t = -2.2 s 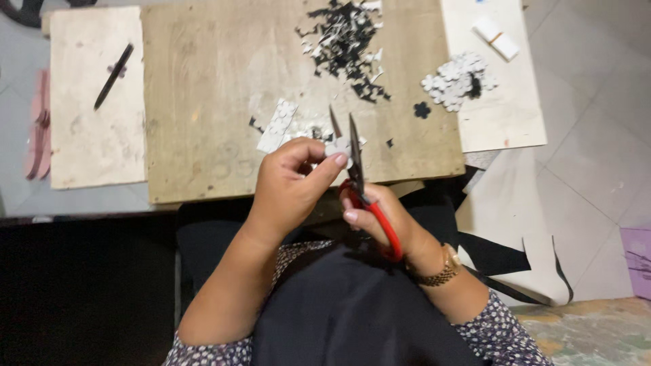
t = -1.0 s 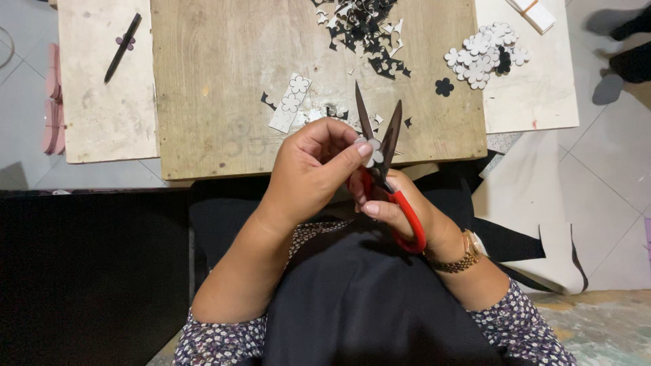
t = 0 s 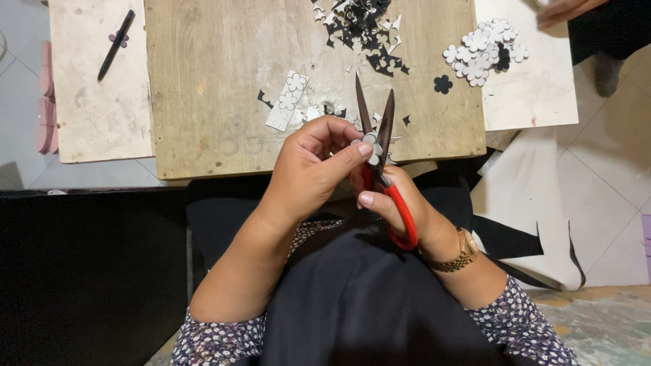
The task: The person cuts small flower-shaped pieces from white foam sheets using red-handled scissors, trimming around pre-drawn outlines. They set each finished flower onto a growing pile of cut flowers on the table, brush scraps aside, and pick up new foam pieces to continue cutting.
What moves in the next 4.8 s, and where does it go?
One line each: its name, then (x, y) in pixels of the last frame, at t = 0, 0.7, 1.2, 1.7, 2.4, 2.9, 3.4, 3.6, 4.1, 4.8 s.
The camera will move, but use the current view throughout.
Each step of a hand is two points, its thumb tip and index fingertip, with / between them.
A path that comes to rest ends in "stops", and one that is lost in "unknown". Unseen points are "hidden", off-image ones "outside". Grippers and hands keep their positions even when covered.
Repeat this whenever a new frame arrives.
red-handled scissors: (377, 175) (380, 172) (380, 173) (380, 176) (377, 174) (372, 175) (370, 173) (371, 171) (370, 139) (396, 106)
small white foam flower with black back: (370, 148) (376, 149) (376, 147) (373, 149) (363, 147) (353, 147) (347, 143) (346, 138) (344, 94) (367, 110)
left hand: (364, 148)/(361, 144) (367, 149)/(364, 148) (364, 144)/(365, 142) (362, 146)/(365, 145) (352, 141)/(352, 137) (344, 137)/(346, 134) (341, 134)/(342, 127) (341, 133)/(340, 122) (343, 95)/(335, 66) (356, 110)/(355, 102)
right hand: (362, 197)/(359, 191) (364, 194)/(359, 187) (363, 194)/(362, 193) (363, 196)/(362, 194) (361, 197)/(363, 196) (360, 198)/(366, 201) (359, 197)/(365, 201) (358, 195)/(365, 198) (359, 159)/(365, 170) (375, 117)/(370, 125)

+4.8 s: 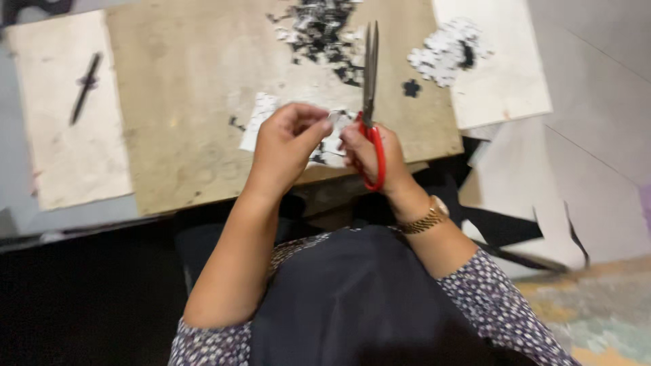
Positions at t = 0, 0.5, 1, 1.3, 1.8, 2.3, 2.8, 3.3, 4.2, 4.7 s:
red-handled scissors: (368, 114) (393, 131) (477, 57) (457, 73) (389, 91) (406, 84) (405, 87) (407, 84) (400, 80) (387, 91)
small white foam flower with black back: (338, 122) (370, 147) (414, 90) (441, 55) stops
white foam piece with drawn flower outline: hidden (329, 115) (329, 115) (329, 115) (329, 115) (329, 115) (329, 115) (292, 103) (259, 105) (333, 125)
left hand: (328, 124)/(326, 115) (357, 156)/(310, 103) (361, 117)/(309, 66) (366, 130)/(321, 72) (374, 128)/(349, 77) (342, 119)/(276, 72) (332, 118)/(311, 100) (281, 78)/(286, 75) (254, 121)/(246, 120) (313, 126)/(252, 79)
right hand: (349, 128)/(345, 136) (370, 148)/(373, 149) (460, 67)/(472, 63) (435, 79)/(449, 81) (379, 94)/(393, 78) (391, 87)/(407, 67) (390, 91)/(407, 74) (387, 83)/(407, 70) (360, 88)/(366, 92) (347, 125)/(366, 120)

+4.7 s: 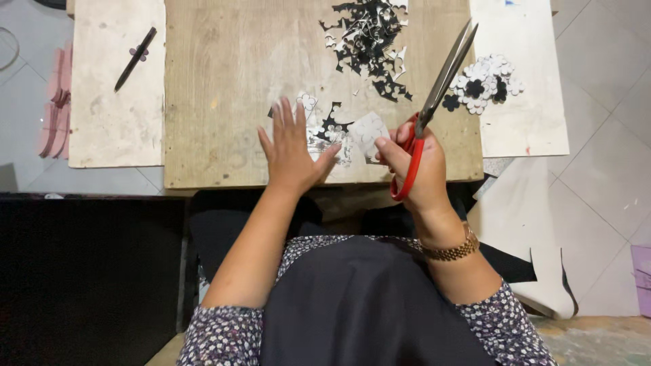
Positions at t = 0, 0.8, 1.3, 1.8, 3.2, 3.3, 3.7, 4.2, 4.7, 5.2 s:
red-handled scissors: (425, 114) (434, 151) (377, 188) (380, 180) (380, 173) (380, 174) (377, 181) (379, 181) (375, 183) (370, 184)
white foam piece with drawn flower outline: (368, 136) (354, 135) (349, 135) (360, 147) (356, 140) (356, 137) (349, 135) (353, 137) (348, 134) (343, 134)
left hand: (347, 135)/(299, 81) (350, 135)/(356, 124) (342, 139)/(341, 133) (359, 153)/(352, 151) (357, 149)/(350, 137) (356, 148)/(350, 135) (350, 147)/(340, 132) (354, 147)/(343, 133) (347, 146)/(335, 124) (340, 145)/(319, 115)
right hand: (381, 139)/(400, 137) (394, 170)/(405, 163) (360, 219)/(352, 184) (362, 214)/(358, 189) (360, 202)/(364, 201) (361, 202)/(366, 202) (359, 209)/(365, 205) (360, 206)/(364, 203) (359, 208)/(366, 212) (356, 210)/(358, 213)

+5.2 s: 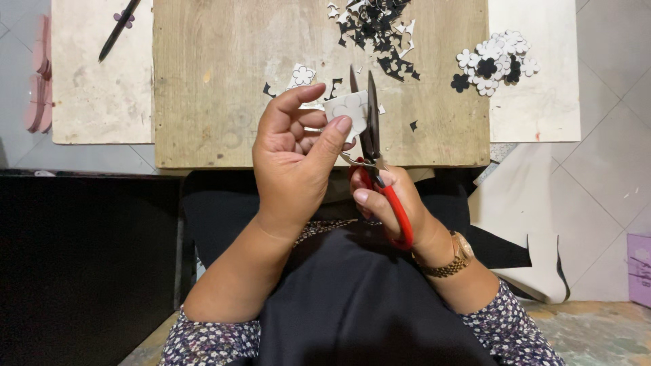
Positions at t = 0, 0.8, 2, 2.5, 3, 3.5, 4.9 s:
red-handled scissors: (373, 167) (367, 176) (366, 179) (372, 176) (381, 179) (385, 174) (385, 171)
white foam piece with drawn flower outline: (347, 112) (344, 122) (346, 129) (353, 134) (368, 149) (376, 155) (369, 146)
left hand: (343, 124)/(320, 90) (339, 136)/(305, 85) (336, 137)/(303, 78) (347, 147)/(338, 117) (366, 154)/(360, 149) (368, 157)/(364, 154) (356, 142)/(354, 146)
right hand: (358, 194)/(359, 197) (352, 201)/(354, 196) (354, 207)/(362, 202) (361, 207)/(353, 194) (372, 214)/(355, 192) (364, 215)/(356, 181) (361, 201)/(370, 197)

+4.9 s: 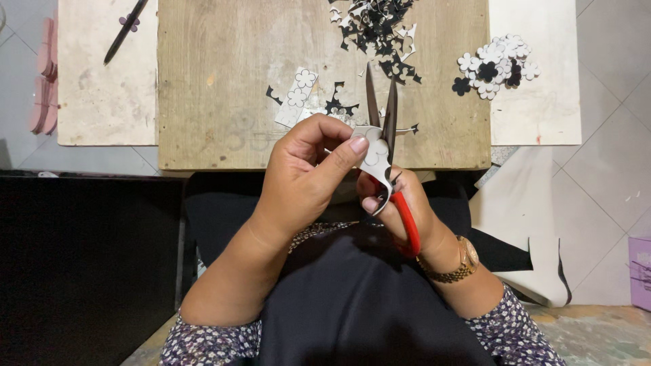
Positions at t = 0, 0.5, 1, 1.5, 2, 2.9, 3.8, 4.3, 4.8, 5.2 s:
red-handled scissors: (388, 173) (384, 173) (380, 174) (378, 172) (377, 171) (374, 172) (374, 168) (376, 171) (373, 175) (374, 178)
white foam piece with drawn flower outline: (371, 148) (368, 147) (358, 140) (344, 126) (342, 119) (341, 120) (348, 107) (352, 121) (344, 121) (345, 120)
left hand: (359, 144)/(357, 148) (356, 138)/(354, 140) (347, 136)/(344, 134) (346, 130)/(341, 118) (348, 128)/(335, 110) (346, 129)/(335, 113) (352, 120)/(356, 119) (359, 135)/(360, 132) (347, 138)/(351, 121) (347, 138)/(350, 127)
right hand: (364, 203)/(372, 199) (365, 200)/(372, 196) (369, 203)/(364, 195) (363, 197)/(354, 181) (363, 194)/(366, 196) (360, 197)/(365, 195) (357, 188)/(364, 187) (358, 194)/(359, 188) (357, 200)/(363, 197) (359, 204)/(362, 199)

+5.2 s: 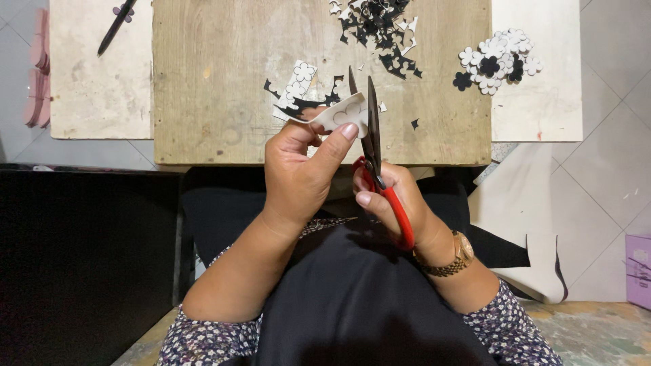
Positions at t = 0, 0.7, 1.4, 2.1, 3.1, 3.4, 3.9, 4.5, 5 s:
white foam piece with drawn flower outline: (346, 114) (344, 117) (343, 118) (341, 121) (360, 149) (365, 151) (366, 146) (357, 142) (349, 138)
left hand: (348, 132)/(351, 120) (349, 131)/(332, 136) (347, 135)/(337, 135) (343, 132)/(332, 130) (354, 154)/(349, 154) (362, 157)/(355, 158) (363, 153)/(356, 153) (354, 144)/(351, 141) (345, 136)/(342, 134)
right hand: (359, 199)/(362, 194) (358, 204)/(361, 199) (357, 202)/(364, 199) (357, 206)/(362, 202) (365, 208)/(351, 191) (364, 203)/(351, 182) (363, 199)/(350, 171) (364, 198)/(356, 182) (361, 197)/(367, 195)

